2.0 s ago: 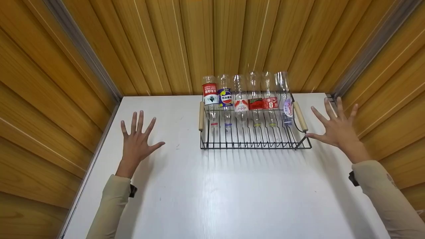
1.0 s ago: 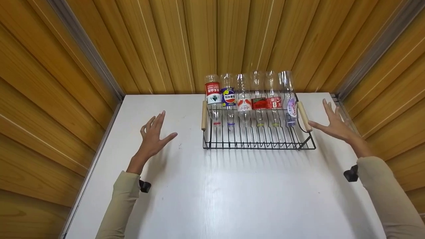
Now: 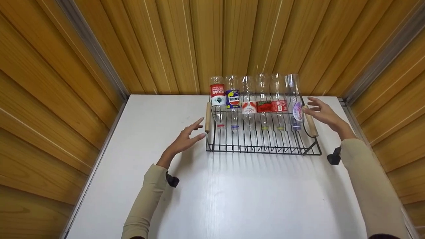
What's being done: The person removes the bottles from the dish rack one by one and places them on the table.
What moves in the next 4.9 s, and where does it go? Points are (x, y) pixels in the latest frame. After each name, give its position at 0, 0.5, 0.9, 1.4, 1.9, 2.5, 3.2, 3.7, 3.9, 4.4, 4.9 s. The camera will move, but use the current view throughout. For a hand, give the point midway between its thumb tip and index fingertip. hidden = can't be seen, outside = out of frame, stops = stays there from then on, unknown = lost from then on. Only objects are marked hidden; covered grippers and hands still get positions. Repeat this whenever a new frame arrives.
clear water bottle with purple label and cap: (295, 102) (295, 102) (295, 103) (294, 103) (297, 102) (301, 101) (287, 103) (274, 113) (267, 118) (255, 127) (251, 136)
left hand: (207, 128) (213, 132) (214, 132) (213, 132) (213, 132) (213, 133) (212, 132) (213, 133) (213, 133) (227, 126) (237, 135)
right hand: (308, 105) (301, 102) (300, 103) (301, 101) (304, 100) (308, 100) (292, 102) (278, 112) (273, 118) (261, 130) (255, 137)

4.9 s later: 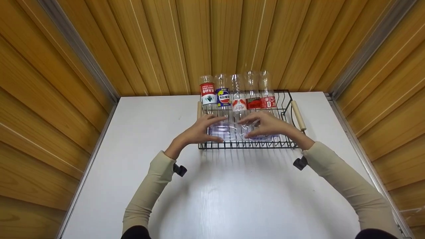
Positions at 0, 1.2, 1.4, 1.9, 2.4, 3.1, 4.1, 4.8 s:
clear water bottle with purple label and cap: (242, 132) (228, 132) (224, 129) (213, 118) (201, 108) (185, 102) (187, 108) (190, 102)
left hand: (229, 132) (215, 135) (212, 134) (203, 128) (196, 124) (191, 119) (193, 118) (195, 113)
right hand: (246, 133) (277, 110) (287, 108) (299, 111) (301, 115) stops

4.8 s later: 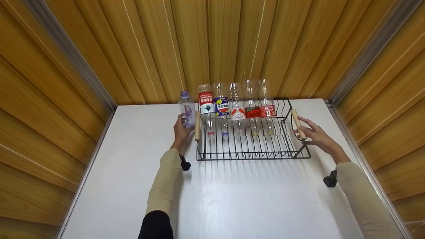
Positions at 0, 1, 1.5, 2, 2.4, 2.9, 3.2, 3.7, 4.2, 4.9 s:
left hand: (193, 123) (183, 128) (201, 135) stops
right hand: (303, 124) (304, 124) (303, 123) (302, 125) (302, 125) (293, 112) (282, 110) (276, 112) (274, 114) (279, 112)

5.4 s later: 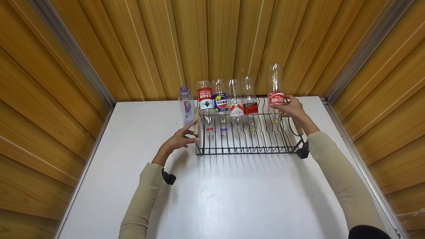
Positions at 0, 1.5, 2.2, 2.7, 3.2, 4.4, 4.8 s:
Coca-Cola bottle with red label and yellow cap: (276, 94) (244, 115) (239, 130) (236, 136) (233, 131) (199, 110) (184, 106)
left hand: (201, 132) (201, 132) (213, 129) (220, 140) (215, 138) (188, 126) (181, 124)
right hand: (280, 103) (261, 118) (257, 130) (254, 135) (264, 124) (301, 123) (301, 122)

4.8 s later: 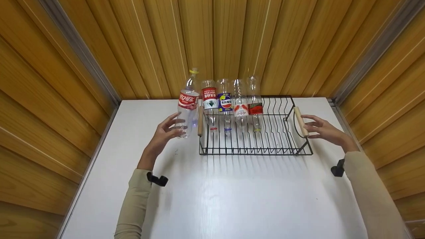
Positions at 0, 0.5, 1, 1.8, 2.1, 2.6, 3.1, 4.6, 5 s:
Coca-Cola bottle with red label and yellow cap: (188, 105) (174, 107) (173, 110) (176, 120) (177, 117) (177, 111) stops
left hand: (185, 123) (183, 124) (183, 126) (182, 129) (182, 127) (184, 124) (183, 123) (204, 130) (206, 132)

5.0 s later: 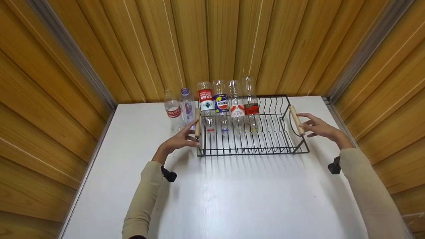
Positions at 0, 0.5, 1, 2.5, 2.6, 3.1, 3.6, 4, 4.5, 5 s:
clear bottle with red and dark green label: (251, 105) (251, 105) (251, 105) (261, 100) (263, 99) (267, 96) (253, 101) (247, 113) (246, 119) (239, 127)
left hand: (203, 133) (202, 134) (202, 134) (202, 134) (202, 134) (202, 133) (202, 134) (202, 134) (198, 125) (213, 127)
right hand: (302, 122) (296, 110) (270, 110) (266, 106) (269, 105) (276, 104) (270, 106) (267, 114) (265, 118) (260, 126)

